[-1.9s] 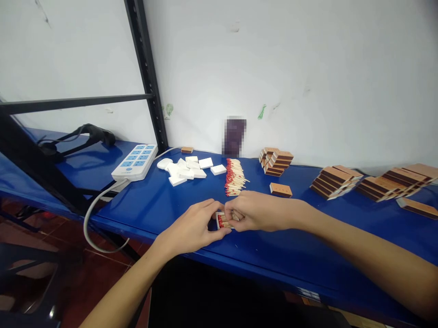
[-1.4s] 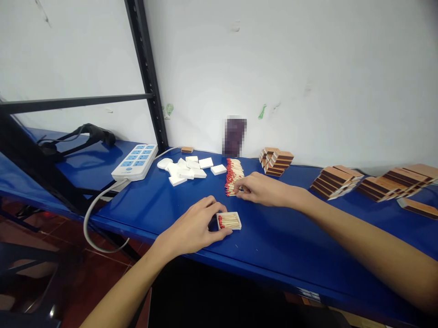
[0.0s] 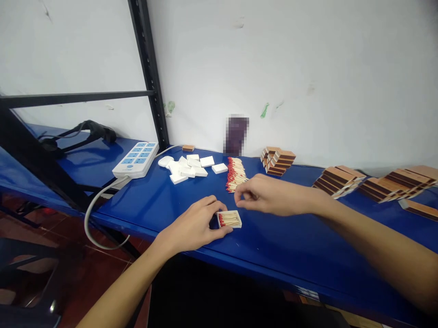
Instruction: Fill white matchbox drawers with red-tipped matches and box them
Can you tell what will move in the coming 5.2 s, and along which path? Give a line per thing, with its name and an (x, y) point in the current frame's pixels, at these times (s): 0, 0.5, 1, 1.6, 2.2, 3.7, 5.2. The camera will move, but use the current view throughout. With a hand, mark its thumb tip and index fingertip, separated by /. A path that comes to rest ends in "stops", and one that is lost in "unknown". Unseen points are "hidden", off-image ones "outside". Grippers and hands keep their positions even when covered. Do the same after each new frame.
red-tipped match: hidden hidden (232, 191) (228, 215) hidden hidden hidden
red-tipped match: hidden hidden hidden hidden (238, 194) (233, 196) (236, 212)
right hand: (242, 204)/(243, 209) (235, 189)/(235, 191) (233, 192)/(234, 193) (231, 220)/(232, 217) (245, 194)/(245, 195) (239, 198)/(242, 200) (237, 211)/(237, 207)

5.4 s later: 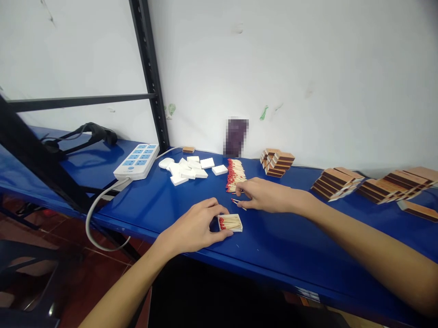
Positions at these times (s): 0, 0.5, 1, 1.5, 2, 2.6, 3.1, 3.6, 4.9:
red-tipped match: (237, 203) (236, 208) (228, 217) hidden hidden hidden hidden hidden hidden
red-tipped match: hidden hidden hidden hidden (233, 192) (234, 193) (236, 199) (234, 210) (228, 216)
right hand: (239, 204)/(243, 200) (246, 212)/(247, 214) (234, 215)/(238, 218) (242, 193)/(240, 195) (238, 193)/(233, 192) (240, 195)/(247, 198) (242, 199)/(245, 201) (245, 212)/(246, 215) (233, 220)/(239, 220)

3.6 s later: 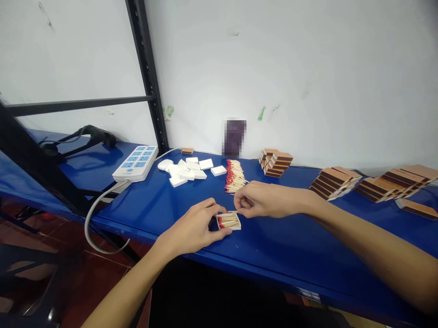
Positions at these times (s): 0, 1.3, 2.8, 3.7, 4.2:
red-tipped match: hidden hidden (233, 193) (239, 200) (239, 202)
right hand: (244, 213)/(245, 216) (232, 221)/(238, 220) (237, 194)/(235, 197) (243, 202)/(247, 204) (246, 203)/(249, 206)

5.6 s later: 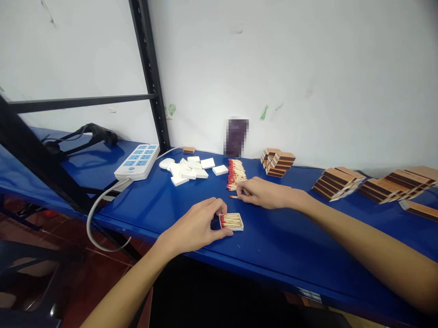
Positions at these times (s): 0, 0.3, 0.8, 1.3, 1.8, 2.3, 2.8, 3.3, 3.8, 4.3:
red-tipped match: (235, 197) (231, 209) (230, 215) hidden hidden hidden hidden hidden hidden hidden
red-tipped match: hidden hidden hidden hidden hidden (237, 193) (235, 195) (235, 196) (230, 215) hidden
left hand: (233, 233)/(225, 220) (232, 231)/(223, 217) (232, 232)/(223, 220) (233, 232)/(224, 220) (232, 232)/(223, 220) (232, 232)/(224, 220) (232, 232)/(224, 220) (232, 231)/(224, 221) (233, 232)/(223, 218) (233, 231)/(232, 215)
right hand: (240, 197)/(242, 201) (241, 213)/(244, 214) (234, 212)/(238, 213) (237, 190)/(237, 194) (240, 194)/(242, 197) (241, 196)/(242, 196) (242, 195)/(239, 194) (241, 196)/(242, 198) (238, 220)/(240, 222) (273, 192)/(269, 182)

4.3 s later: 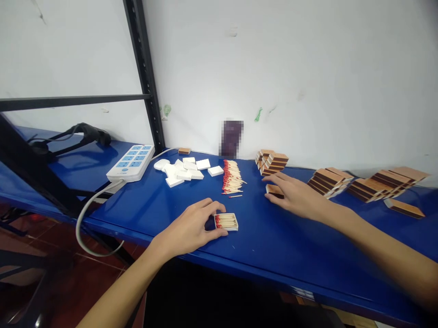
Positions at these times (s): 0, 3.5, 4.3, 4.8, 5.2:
brown matchbox sleeve: (275, 190) (313, 192) stops
white matchbox drawer: (216, 170) (222, 164) (237, 215) (233, 217) (232, 216)
brown matchbox sleeve: hidden hidden (275, 149) (271, 194) (271, 193)
left hand: (229, 232)/(228, 216) (232, 245)/(239, 214) (237, 223)/(236, 211) (226, 223)/(229, 212) (230, 224)/(229, 214)
right hand: (268, 193)/(263, 183) (223, 176)/(216, 163) (279, 157)/(268, 145) (263, 200)/(252, 188) (239, 193)/(240, 195)

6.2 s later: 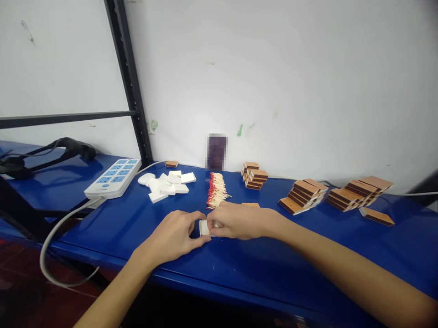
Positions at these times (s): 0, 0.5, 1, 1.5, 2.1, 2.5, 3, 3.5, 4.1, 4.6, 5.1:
red-tipped match: hidden hidden (218, 207) (219, 211) (214, 228) (208, 233) hidden hidden hidden hidden hidden
red-tipped match: hidden hidden hidden hidden hidden hidden (216, 210) (208, 225) (209, 231) stops
right hand: (216, 233)/(218, 238) (223, 205)/(223, 209) (227, 208)/(228, 212) (230, 212)/(231, 214) (219, 231)/(221, 237) (220, 222)/(220, 230) (224, 210)/(224, 213) (220, 226)/(222, 229) (220, 206)/(214, 209) (219, 209)/(218, 213) (220, 219)/(224, 222)

